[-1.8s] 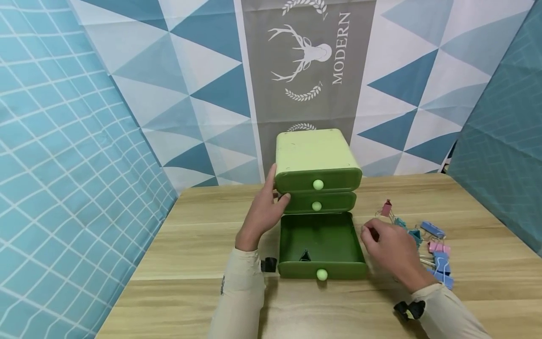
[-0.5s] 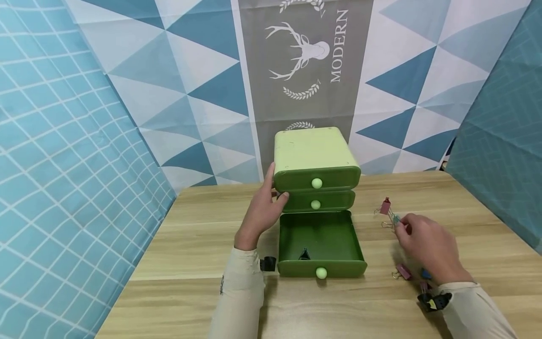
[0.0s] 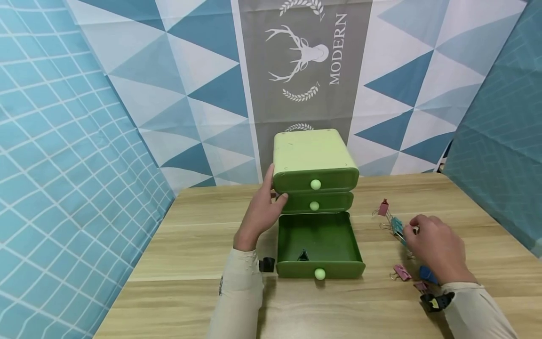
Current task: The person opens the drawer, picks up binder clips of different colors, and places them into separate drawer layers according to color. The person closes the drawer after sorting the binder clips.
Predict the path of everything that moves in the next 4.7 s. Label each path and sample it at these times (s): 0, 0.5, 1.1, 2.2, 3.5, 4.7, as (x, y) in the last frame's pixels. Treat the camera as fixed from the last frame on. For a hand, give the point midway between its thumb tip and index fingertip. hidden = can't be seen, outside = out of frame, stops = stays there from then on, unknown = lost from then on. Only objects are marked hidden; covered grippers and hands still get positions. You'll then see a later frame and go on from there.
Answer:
large teal binder clip: (412, 234) (412, 234) (412, 233) (409, 232) (378, 231) (358, 238)
right hand: (409, 231) (407, 231) (408, 235) (404, 231) (384, 225) (361, 230)

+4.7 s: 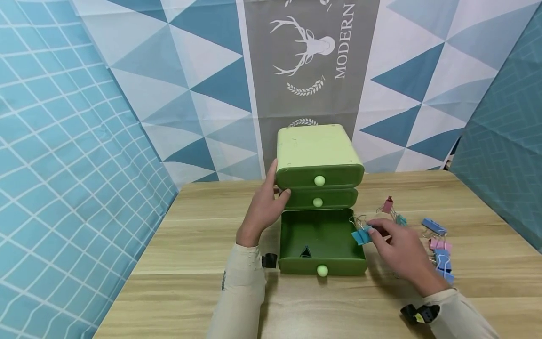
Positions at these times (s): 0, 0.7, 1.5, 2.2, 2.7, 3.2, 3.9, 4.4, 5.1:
large teal binder clip: (362, 235) (343, 246) (339, 253) stops
right hand: (365, 228) (345, 241) (335, 248) (337, 247) (343, 245) (353, 239) (376, 225) (388, 220) (398, 220)

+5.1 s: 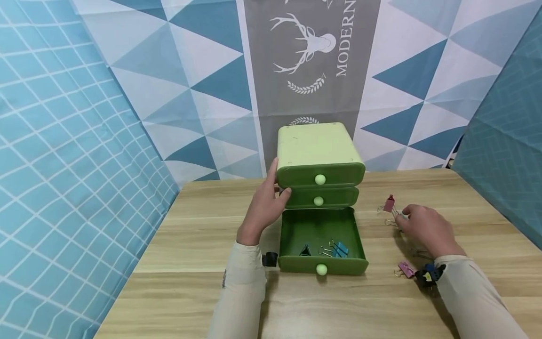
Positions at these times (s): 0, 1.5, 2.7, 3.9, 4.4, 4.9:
teal binder clip: hidden (400, 223) (399, 221) (389, 216) (380, 212) (369, 213)
right hand: (399, 219) (403, 236) (403, 228) (390, 220) (381, 217) (370, 216)

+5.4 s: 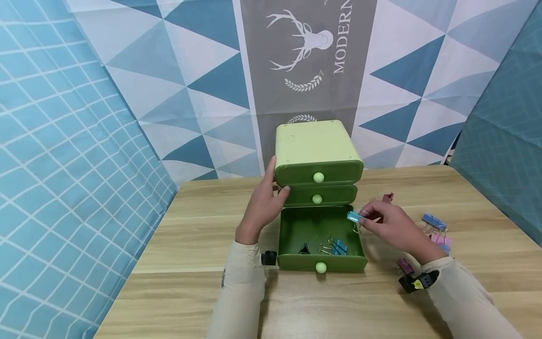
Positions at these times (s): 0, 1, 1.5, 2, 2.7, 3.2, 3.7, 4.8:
teal binder clip: (355, 218) (317, 227) (311, 232) (310, 236) stops
right hand: (356, 220) (322, 229) (315, 233) (314, 235) (313, 238) (309, 257) (306, 280) (305, 290)

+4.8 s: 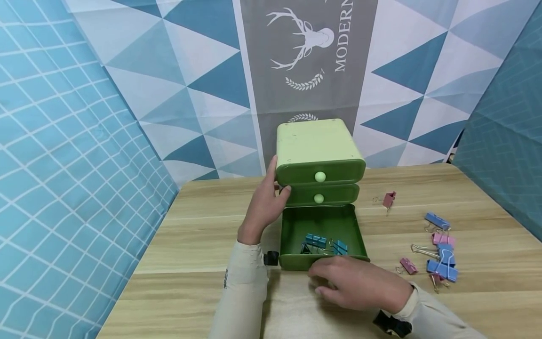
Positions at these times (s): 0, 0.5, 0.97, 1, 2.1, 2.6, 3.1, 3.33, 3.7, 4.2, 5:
green drawer with round knob: (322, 241) (323, 239) (324, 235) (324, 234) (321, 224) (321, 221) (319, 219) stops
right hand: (308, 290) (310, 281) (312, 270) (312, 270) (308, 252) (307, 246) (306, 242) (305, 241) (305, 239) (304, 228) (310, 209)

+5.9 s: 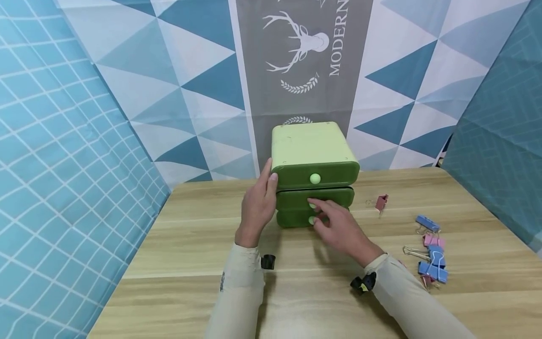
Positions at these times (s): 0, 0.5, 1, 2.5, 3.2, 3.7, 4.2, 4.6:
green drawer with round knob: (315, 200) (316, 205) (318, 213) (317, 231) stops
right hand: (307, 210) (308, 216) (311, 229) (309, 273) (313, 282) (334, 289) (354, 285) (367, 274)

